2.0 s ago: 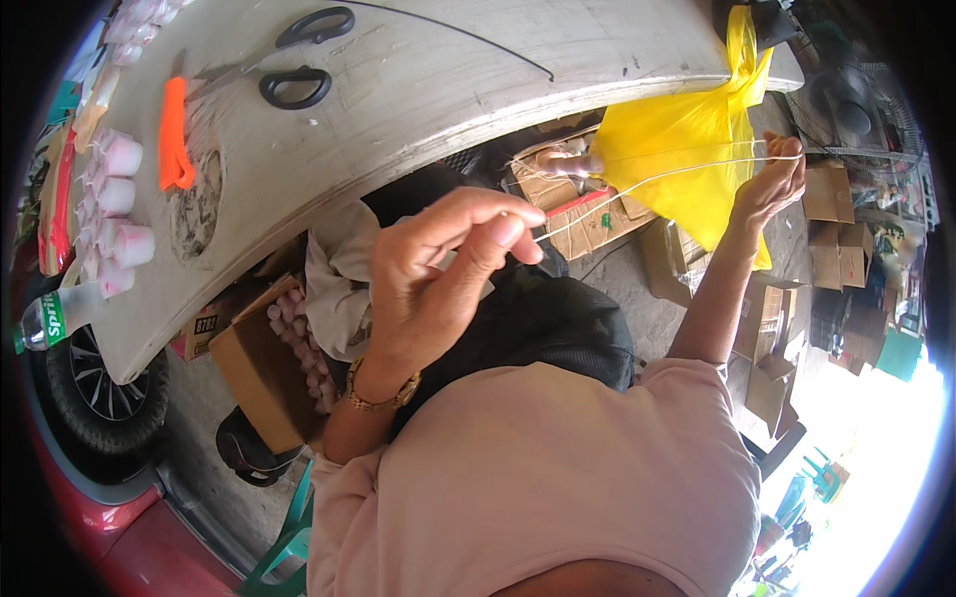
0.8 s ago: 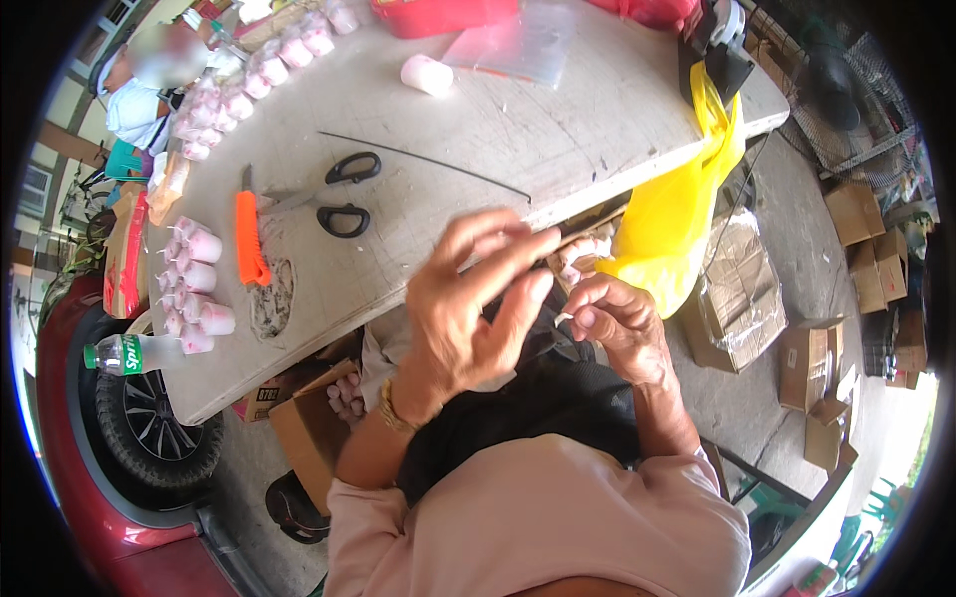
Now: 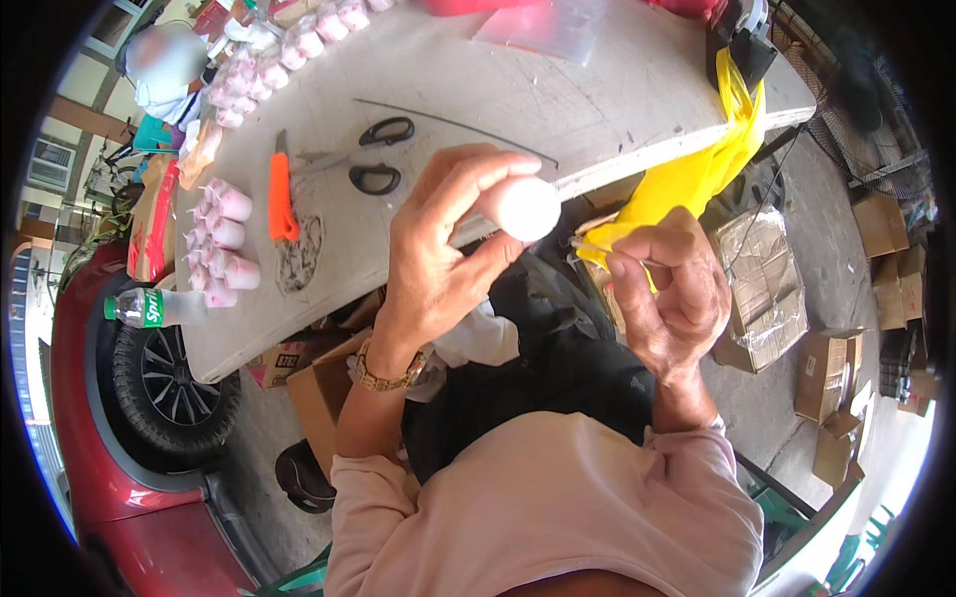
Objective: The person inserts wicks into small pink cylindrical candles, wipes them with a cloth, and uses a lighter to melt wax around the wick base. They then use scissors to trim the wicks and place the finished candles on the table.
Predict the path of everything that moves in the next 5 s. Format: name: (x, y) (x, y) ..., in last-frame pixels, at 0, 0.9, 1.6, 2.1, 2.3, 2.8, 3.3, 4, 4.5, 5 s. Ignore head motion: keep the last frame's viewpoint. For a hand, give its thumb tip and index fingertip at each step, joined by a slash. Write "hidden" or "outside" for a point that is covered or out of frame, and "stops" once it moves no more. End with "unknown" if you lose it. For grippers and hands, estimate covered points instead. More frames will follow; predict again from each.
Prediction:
long white wick string: (595, 248) (532, 245) (550, 265) (499, 287) (479, 296) (431, 316) (510, 305) hidden hidden hidden
small pink candle: (523, 206) (488, 249) (495, 273) (483, 274) (493, 284) hidden hidden hidden hidden hidden
left hand: (522, 224)/(521, 158) (504, 273)/(507, 217) (521, 302)/(506, 237) (476, 285)/(476, 253) (478, 283)/(475, 271) (189, 385)/(216, 384) (424, 336)/(432, 335) (405, 398)/(393, 394) (440, 402)/(427, 399) (400, 353)/(369, 341)
right hand: (614, 254)/(628, 249) (565, 266)/(546, 247) (554, 272)/(555, 255) (527, 280)/(532, 252) (504, 326)/(491, 248) (640, 242)/(645, 228) (577, 278)/(566, 269) (535, 239)/(535, 250) (522, 239)/(532, 253) (480, 311)/(466, 304)

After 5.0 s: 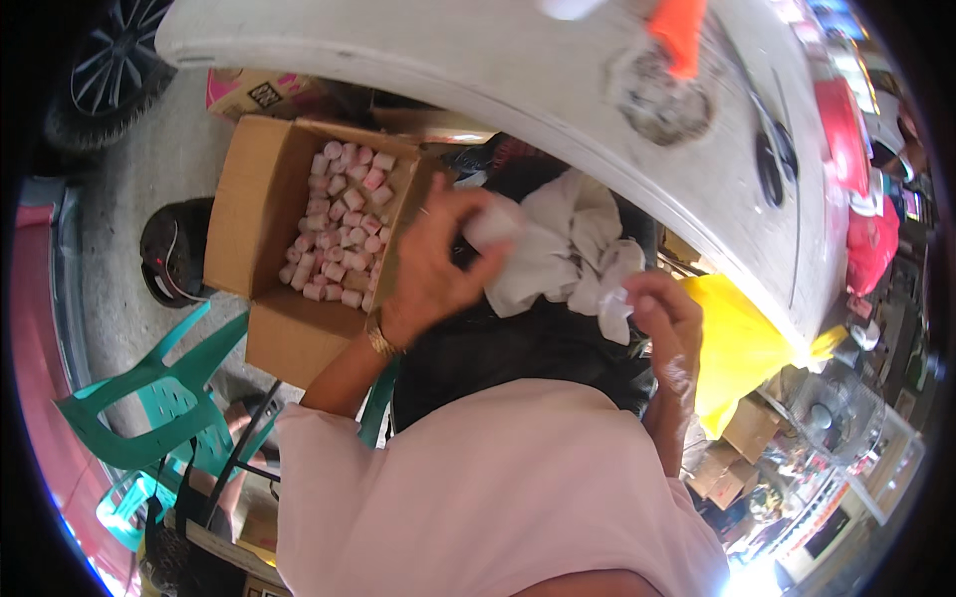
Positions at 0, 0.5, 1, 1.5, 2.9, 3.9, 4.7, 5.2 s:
long white wick string: hidden hidden hidden (680, 262) (676, 254) (658, 269) (681, 312) (666, 313)
small pink candle: (493, 225) (621, 309) (656, 309) (624, 309) hidden (614, 312) (628, 263) (647, 283)
white cloth: (568, 251) (568, 251) (581, 267) (565, 296) (595, 307) (568, 303) (550, 263) (550, 263)
left hand: (495, 244)/(479, 202) (601, 329)/(622, 286) (533, 237)/(552, 248) (613, 337)/(623, 264) (591, 326)/(597, 267) (603, 330)/(613, 274) (623, 258)/(638, 238) (636, 273)/(659, 261)
right hand: (639, 304)/(630, 282) (637, 326)/(629, 282) (657, 333)/(666, 286) (619, 350)/(662, 276) (595, 338)/(664, 287) (612, 344)/(643, 298) (681, 323)/(693, 305) (668, 326)/(680, 331)

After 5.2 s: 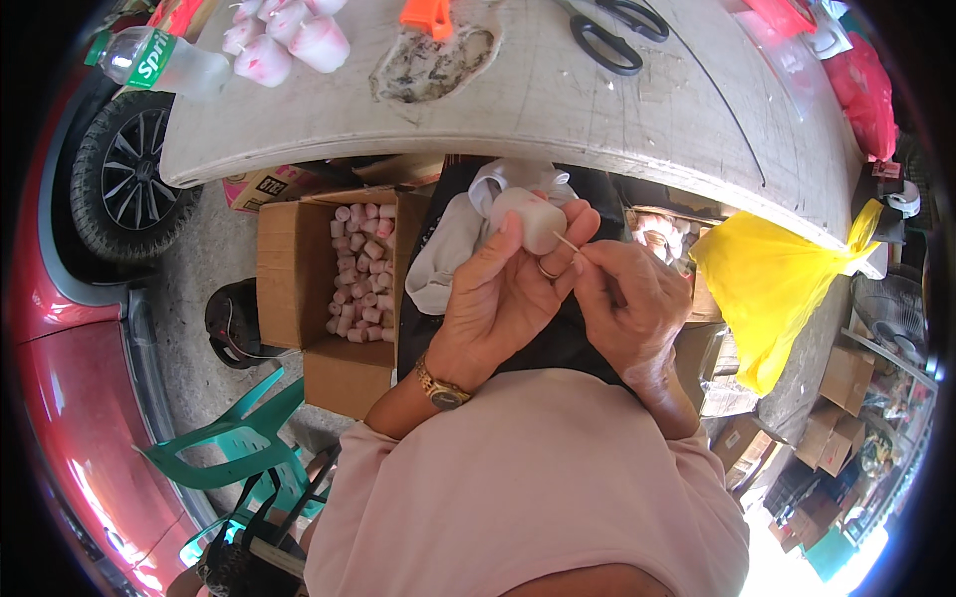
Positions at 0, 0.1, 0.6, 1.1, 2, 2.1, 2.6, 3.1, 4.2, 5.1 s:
long white wick string: (568, 243) (568, 243) (570, 243) (569, 243) (594, 247) (599, 253) (585, 254) (575, 239) hidden (677, 252)
small pink candle: (529, 219) (529, 219) (532, 219) (531, 219) (534, 223) (538, 225) (551, 229) (540, 223) (568, 234) hidden
left hand: (504, 214)/(538, 195) (503, 215)/(538, 195) (515, 218)/(538, 193) (517, 223)/(538, 191) (488, 216)/(557, 187) (489, 217)/(564, 187) (537, 246)/(550, 185) (554, 253)/(531, 178) (586, 261)/(565, 193) (642, 290)/(673, 279)
right hand: (584, 257)/(590, 256) (584, 258)/(593, 258) (584, 256)/(595, 259) (585, 255)/(594, 262) (612, 252)/(612, 231) (614, 258)/(621, 238) (594, 271)/(602, 258) (598, 265)/(597, 250) (611, 271)/(610, 257) (658, 280)/(638, 268)

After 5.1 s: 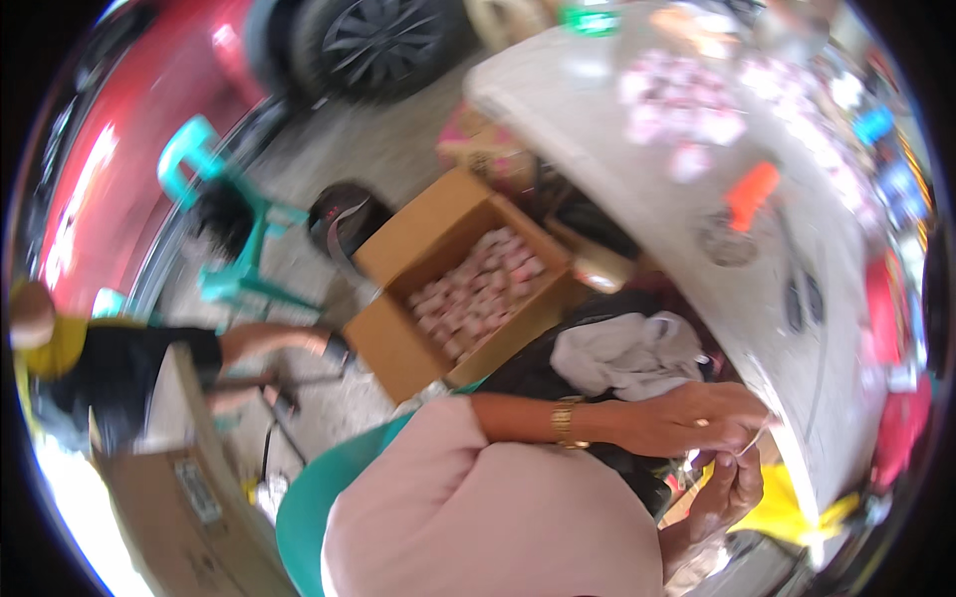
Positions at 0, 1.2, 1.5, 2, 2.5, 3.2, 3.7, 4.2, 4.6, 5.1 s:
long white wick string: (754, 437) (727, 427) (747, 428) (744, 409) (724, 421) (727, 408) (728, 429) (738, 396) (767, 429) (827, 400)
small pink candle: hidden hidden hidden hidden hidden hidden (711, 434) (751, 468) (780, 495) (808, 521)
strand of threaded pink candles: (706, 438) (706, 438) (706, 438) (706, 438) (706, 438) (706, 438) (706, 438) (706, 438) (713, 457) (754, 507)
left hand: (739, 441)/(745, 450) (689, 435)/(691, 434) (697, 426)/(696, 425) (711, 412)/(705, 408) (700, 419)/(701, 414) (702, 403)/(700, 397) (692, 416)/(692, 416) (731, 381)/(730, 380) (746, 407)/(766, 366) (675, 486)/(733, 443)
right hand: (728, 450)/(721, 437) (704, 440)/(716, 433) (704, 434)/(725, 427) (705, 424)/(737, 423) (700, 421)/(723, 409) (705, 418)/(720, 417) (743, 443)/(758, 441) (668, 447)/(676, 438) (781, 513)/(783, 503) unknown

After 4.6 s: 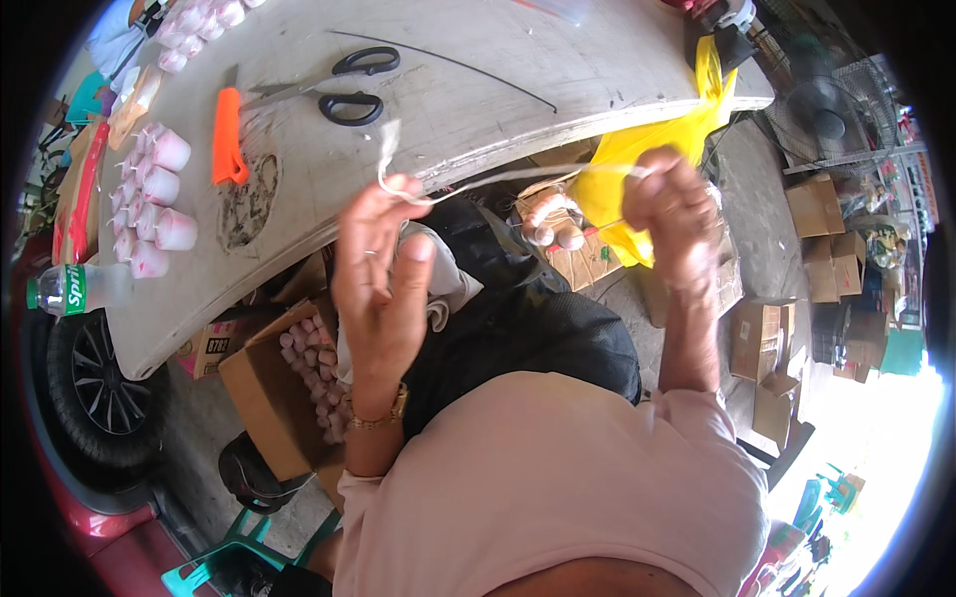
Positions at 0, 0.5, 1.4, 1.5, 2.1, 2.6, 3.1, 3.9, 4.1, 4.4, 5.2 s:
long white wick string: (500, 176) (488, 72) outside outside outside outside outside (290, 153) (295, 158) (274, 196) (274, 196)
small pink candle: (616, 175) (680, 138) outside outside outside stops
white cloth: (441, 284) (441, 284) (441, 284) (441, 284) (441, 284) (441, 284) (441, 284) (441, 284) (441, 284) (381, 288) (318, 328)
strand of threaded pink candles: (550, 218) (636, 189) outside outside (302, 6) outside (278, 6) (293, 58) hidden hidden hidden
small pink candle: hidden hidden (394, 107) (372, 86) (356, 77) (276, 150) (277, 154) (284, 290) (251, 267) (303, 276) (303, 276)
left hand: (424, 231)/(393, 177) (575, 261)/(553, 178) outside outside outside (293, 41)/(247, 29) (279, 152)/(259, 129) (290, 277)/(267, 257) (267, 272)/(241, 249) (365, 317)/(342, 292) (203, 332)/(220, 305)

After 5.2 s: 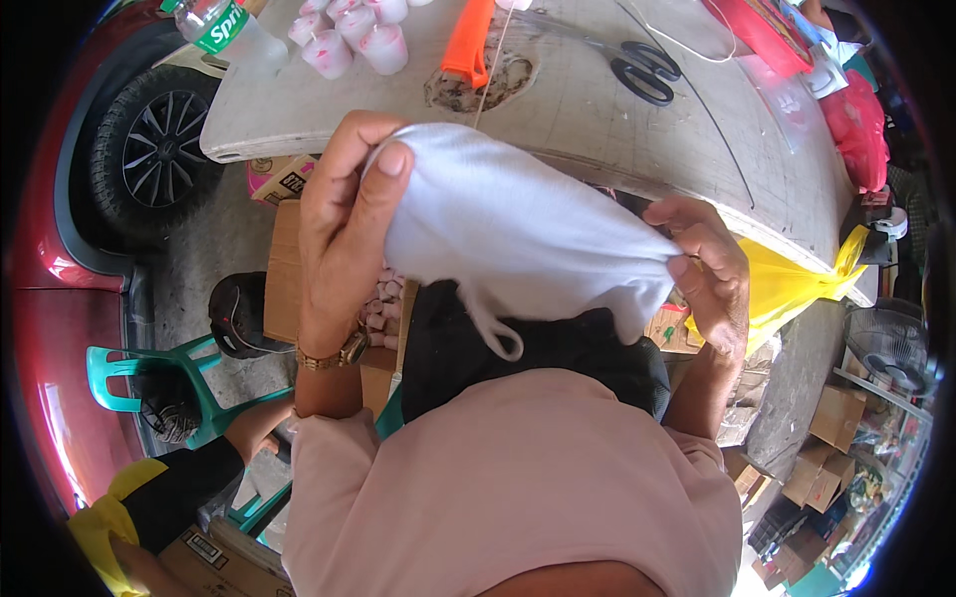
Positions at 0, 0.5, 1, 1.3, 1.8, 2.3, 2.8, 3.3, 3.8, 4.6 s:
long white wick string: (493, 67) (493, 67) (493, 67) (493, 67) (493, 67) (486, 64) (528, 34) (516, 35) (516, 41) (466, 27)
white cloth: (515, 231) (520, 213) (600, 315) (547, 270) (598, 277) (576, 219) (584, 163) (584, 151) (589, 154) (558, 137)
small pink candle: (489, 176) (489, 176) (489, 176) (489, 176) (476, 179) (477, 213) (458, 151) (467, 143) (461, 143) (415, 133)
left hand: (395, 148)/(419, 139) (502, 197)/(470, 76) (683, 409)/(749, 292) (715, 348)/(755, 302) (497, 184)/(453, 157) (521, 214)/(481, 150) (541, 140)/(454, 82) (519, 105)/(491, 115) (508, 104)/(493, 114) (453, 86)/(440, 107)
right hand: (668, 260)/(673, 257) (544, 281)/(549, 250) (574, 252)/(549, 302) (559, 235)/(533, 266) (525, 272)/(527, 248) (511, 187)/(507, 156) (528, 151)/(517, 121) (526, 149)/(531, 123) (535, 138)/(544, 122) (487, 164)/(500, 150)

